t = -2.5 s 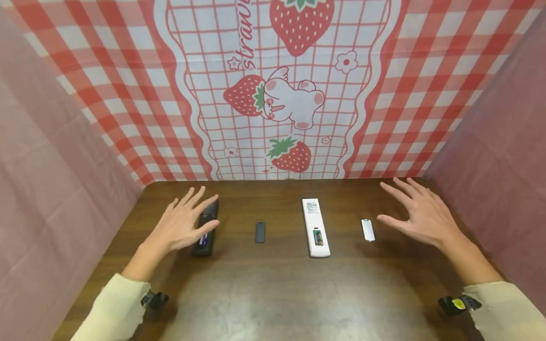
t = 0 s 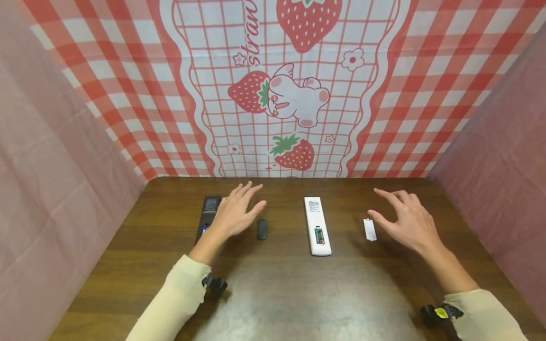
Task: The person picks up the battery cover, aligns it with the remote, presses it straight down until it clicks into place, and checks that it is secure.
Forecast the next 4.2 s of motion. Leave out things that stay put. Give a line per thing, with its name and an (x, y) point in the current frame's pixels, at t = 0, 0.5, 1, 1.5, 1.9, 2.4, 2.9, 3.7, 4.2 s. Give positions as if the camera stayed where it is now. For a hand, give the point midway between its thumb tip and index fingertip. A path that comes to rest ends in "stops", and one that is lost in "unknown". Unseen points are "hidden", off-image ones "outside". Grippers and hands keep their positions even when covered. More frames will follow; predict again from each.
left hand: (269, 193) (277, 196) (284, 195) (293, 194) (302, 194) (309, 194) (313, 195) stops
right hand: (376, 202) (373, 207) (375, 206) (375, 207) (374, 206) (370, 208) (368, 211) stops

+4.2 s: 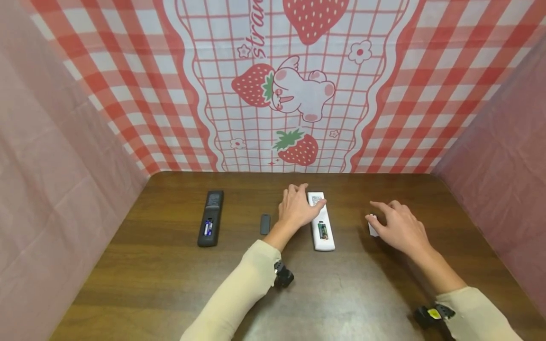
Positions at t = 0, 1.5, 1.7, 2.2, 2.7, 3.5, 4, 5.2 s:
left hand: (320, 191) (321, 199) (322, 200) (322, 201) (323, 203) (323, 201) (323, 200) (318, 197)
right hand: (371, 210) (375, 217) (375, 217) (375, 218) (375, 220) (377, 222) (378, 221) (378, 216)

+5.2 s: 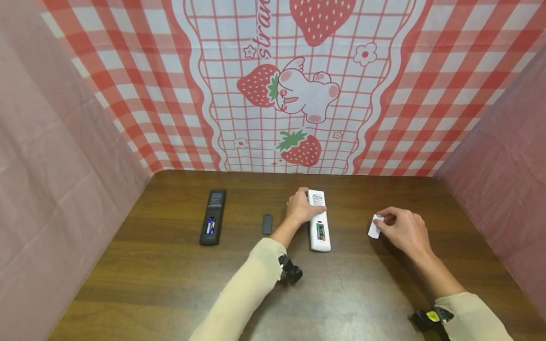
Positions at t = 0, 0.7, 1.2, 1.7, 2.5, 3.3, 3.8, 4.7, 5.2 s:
white remote control: (319, 221) (318, 221) (319, 221) (319, 221) (320, 222) (321, 220) (320, 216) (316, 209) (314, 209)
white battery cover: (375, 226) (377, 226) (377, 226) (377, 226) (377, 225) (376, 223) (376, 221) (375, 215) (369, 215)
left hand: (320, 198) (319, 197) (319, 197) (320, 198) (321, 198) (322, 195) (321, 191) (316, 185) (314, 185)
right hand: (380, 218) (381, 217) (382, 218) (381, 216) (381, 216) (381, 213) (382, 211) (383, 205) (377, 205)

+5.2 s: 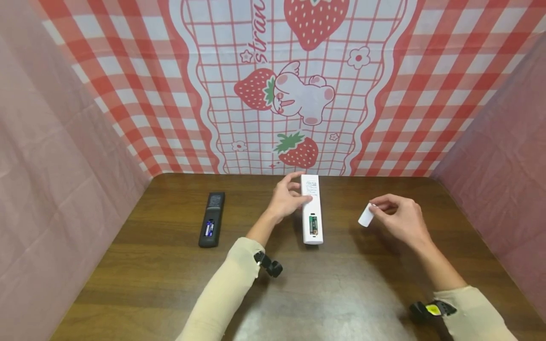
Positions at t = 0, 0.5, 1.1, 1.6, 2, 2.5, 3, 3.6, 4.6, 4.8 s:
white battery cover: (366, 215) (363, 216) (355, 216) (349, 217) (345, 218) (340, 218) (336, 219) (329, 219) (319, 224) (317, 225)
right hand: (373, 205) (372, 206) (364, 207) (358, 207) (353, 208) (348, 207) (343, 209) (336, 208) (325, 213) (323, 214)

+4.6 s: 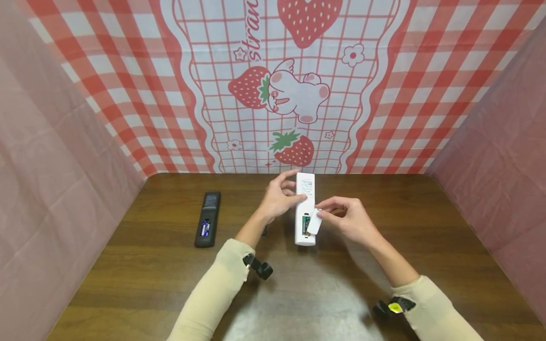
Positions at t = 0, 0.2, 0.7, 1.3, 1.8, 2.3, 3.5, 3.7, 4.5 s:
right hand: (321, 211) (319, 213) (316, 216) (314, 217) (313, 217) (312, 216) (315, 210) (317, 205) (316, 201)

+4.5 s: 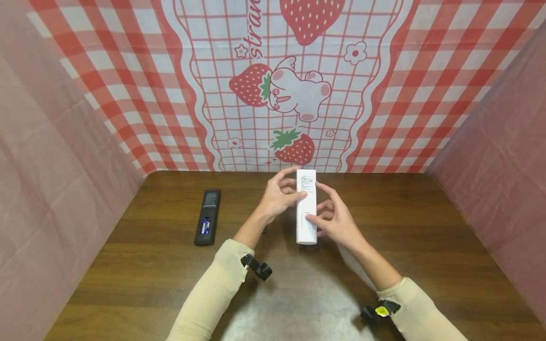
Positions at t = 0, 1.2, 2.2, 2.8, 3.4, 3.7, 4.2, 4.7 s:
white remote control: (306, 207) (307, 208) (309, 209) (311, 209) (313, 211) (314, 212) (314, 214) (316, 219)
white battery cover: (307, 224) (308, 226) (309, 227) (311, 226) (314, 229) (315, 229) (315, 231) (317, 234)
left hand: (307, 181) (308, 182) (309, 184) (309, 184) (310, 187) (311, 189) (312, 194) (313, 199)
right hand: (316, 199) (317, 201) (318, 203) (320, 203) (322, 205) (322, 205) (323, 208) (325, 211)

